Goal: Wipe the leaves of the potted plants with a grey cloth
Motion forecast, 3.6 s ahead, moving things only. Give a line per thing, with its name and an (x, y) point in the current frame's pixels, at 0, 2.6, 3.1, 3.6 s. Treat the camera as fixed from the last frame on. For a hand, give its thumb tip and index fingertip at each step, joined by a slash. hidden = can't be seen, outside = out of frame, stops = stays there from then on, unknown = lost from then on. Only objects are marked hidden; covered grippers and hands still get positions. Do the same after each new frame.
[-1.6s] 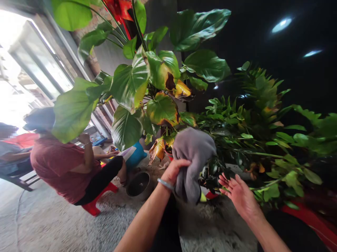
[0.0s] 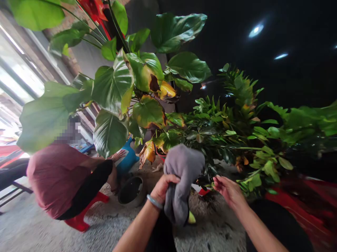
grey cloth: (182, 178) (207, 183) (199, 175) hidden
left hand: (179, 182)/(182, 177) (211, 179)/(212, 167) (200, 171)/(201, 169) unknown

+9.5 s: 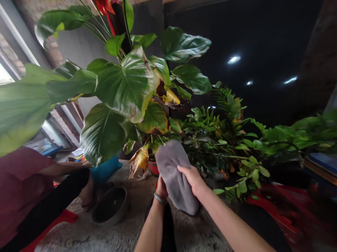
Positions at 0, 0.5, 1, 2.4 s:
grey cloth: (176, 175) (181, 169) (200, 165) (221, 204)
left hand: (165, 167)/(174, 165) (166, 166)/(174, 165) (166, 165)/(177, 166) (172, 168)/(176, 166)
right hand: (177, 169)/(177, 168) (182, 168)/(182, 166) (200, 163)/(198, 163) (227, 178)/(223, 177)

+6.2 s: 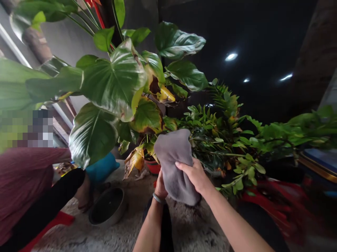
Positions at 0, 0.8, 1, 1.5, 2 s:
grey cloth: (176, 165) (193, 210) (218, 170) (232, 183) (217, 201)
right hand: (176, 166)/(175, 165) (197, 200)/(197, 195) (217, 165)/(217, 165) (230, 172)/(229, 172) (217, 184)/(214, 185)

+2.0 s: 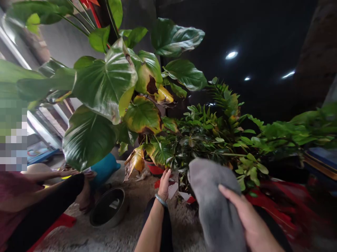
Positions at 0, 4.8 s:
grey cloth: (217, 204) (203, 217)
left hand: (170, 169)/(171, 169) (174, 172)/(177, 172)
right hand: (217, 186)/(214, 187) (206, 195)/(202, 198)

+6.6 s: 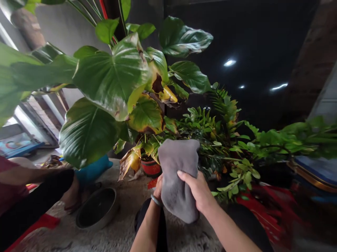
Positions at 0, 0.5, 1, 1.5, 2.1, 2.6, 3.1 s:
grey cloth: (180, 178) (175, 179) (181, 190) (204, 197) (227, 163) (230, 174) (225, 191)
right hand: (178, 173)/(180, 172) (175, 177)/(173, 174) (180, 183)/(179, 181) (205, 190)/(202, 185) (230, 157)/(229, 155) (234, 168)/(231, 165) (229, 176)/(224, 174)

